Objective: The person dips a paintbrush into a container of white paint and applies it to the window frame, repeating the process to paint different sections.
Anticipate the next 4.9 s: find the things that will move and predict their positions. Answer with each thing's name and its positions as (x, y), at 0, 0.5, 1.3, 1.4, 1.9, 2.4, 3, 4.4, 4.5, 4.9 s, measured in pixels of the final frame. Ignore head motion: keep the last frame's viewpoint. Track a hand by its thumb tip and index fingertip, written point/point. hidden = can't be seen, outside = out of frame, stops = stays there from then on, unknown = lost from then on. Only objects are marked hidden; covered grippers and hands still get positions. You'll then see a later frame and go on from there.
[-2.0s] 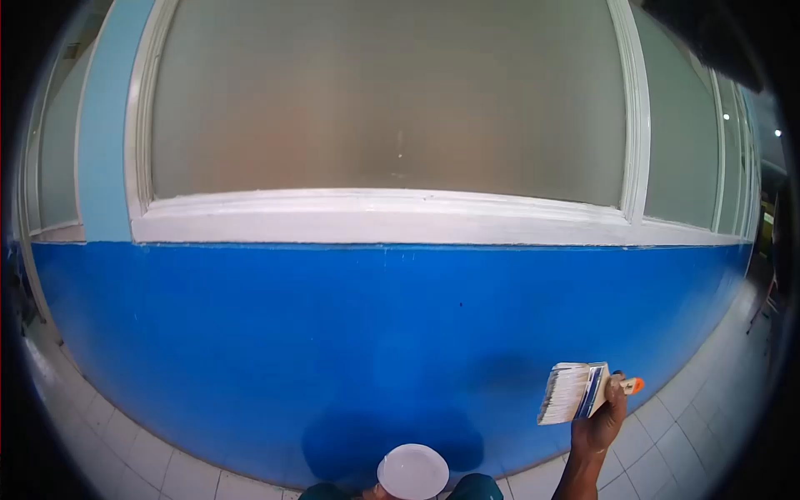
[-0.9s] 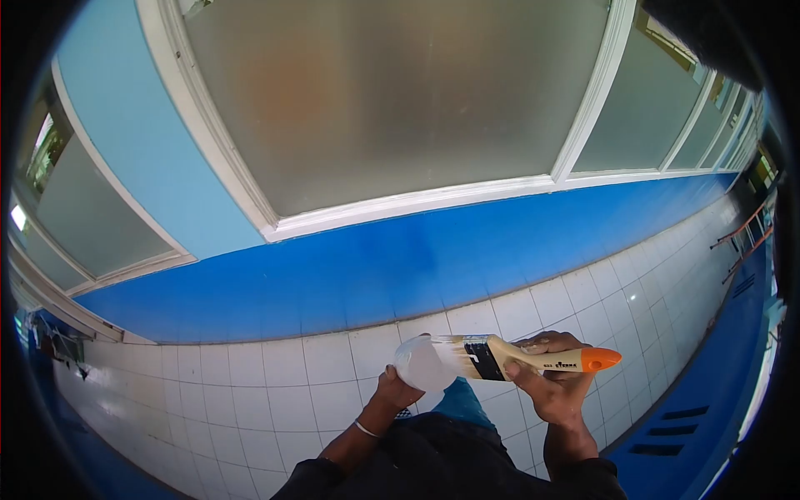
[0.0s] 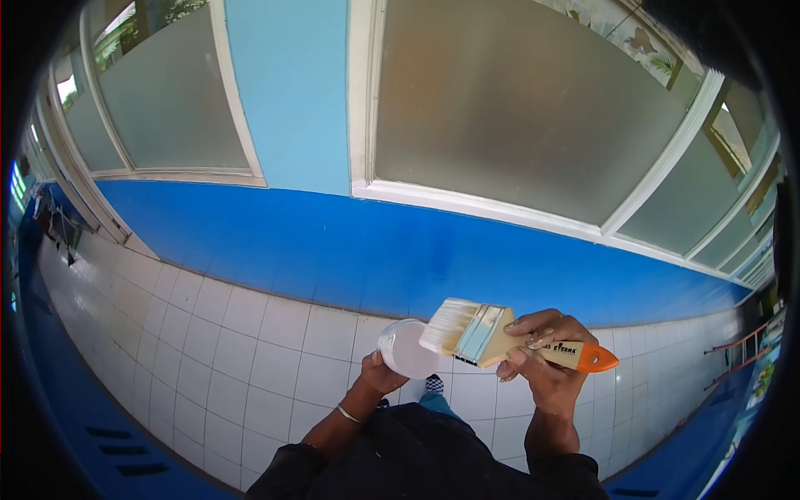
wide paintbrush with orange-tipped handle: (498, 337) (468, 364) (528, 307) (544, 308) (547, 315) (505, 289) (498, 278) (532, 248) (539, 241) (534, 226)
small white plastic paint container: (408, 349) (396, 349) (413, 350) (417, 346) (443, 329) (456, 309) (457, 298) (465, 280) (461, 279) (464, 294)
left hand: (373, 353)/(415, 327) (361, 358)/(399, 324) (380, 366)/(406, 332) (387, 366)/(412, 326) (423, 350)/(432, 293) (442, 329)/(445, 272) (447, 319)/(443, 262) (459, 298)/(453, 260) (453, 299)/(450, 263) (447, 313)/(455, 276)
right hand: (509, 358)/(536, 337) (480, 391)/(504, 367) (554, 320)/(557, 304) (573, 319)/(578, 302) (556, 337)/(565, 310) (518, 308)/(519, 288) (512, 293)/(513, 274) (552, 235)/(544, 224) (559, 232)/(553, 221) (556, 236)/(549, 228)

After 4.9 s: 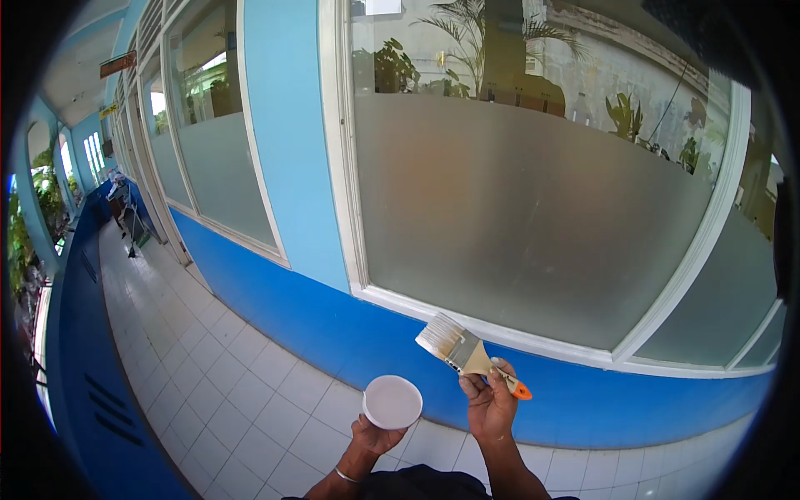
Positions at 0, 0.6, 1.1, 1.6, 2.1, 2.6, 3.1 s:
wide paintbrush with orange-tipped handle: (471, 355) (410, 359) (402, 358) (419, 344) (436, 347) (435, 353) (403, 318)
small white plastic paint container: (391, 403) (378, 403) (372, 402) (391, 399) (413, 406) (407, 420) (401, 412)
left hand: (359, 412)/(395, 385) (338, 417)/(376, 382) (326, 419)/(378, 389) (358, 424)/(399, 394) (355, 413)/(367, 380) (413, 374)/(425, 347) (390, 321)/(394, 311)
right hand: (494, 370)/(492, 359) (413, 397)/(421, 387) (391, 451)/(407, 391) (401, 450)/(425, 379) (416, 448)/(445, 377) (420, 455)/(445, 387) (410, 449)/(443, 352)

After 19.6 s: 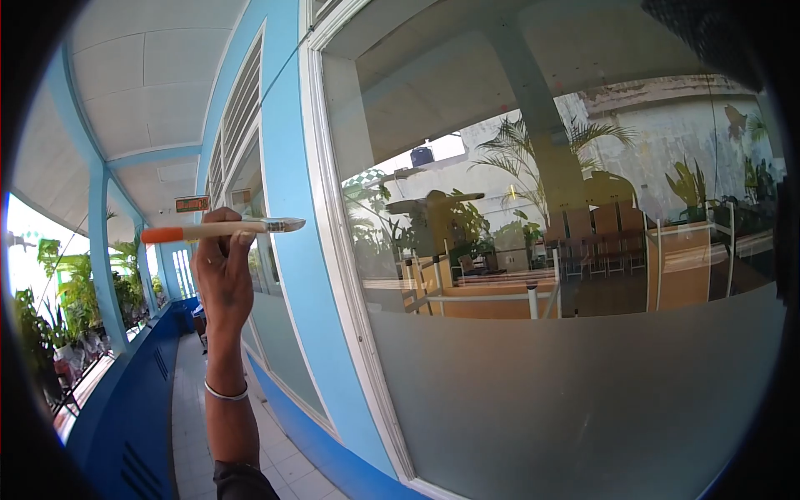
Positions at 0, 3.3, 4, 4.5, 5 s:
wide paintbrush with orange-tipped handle: hidden hidden hidden (228, 137) (275, 456)

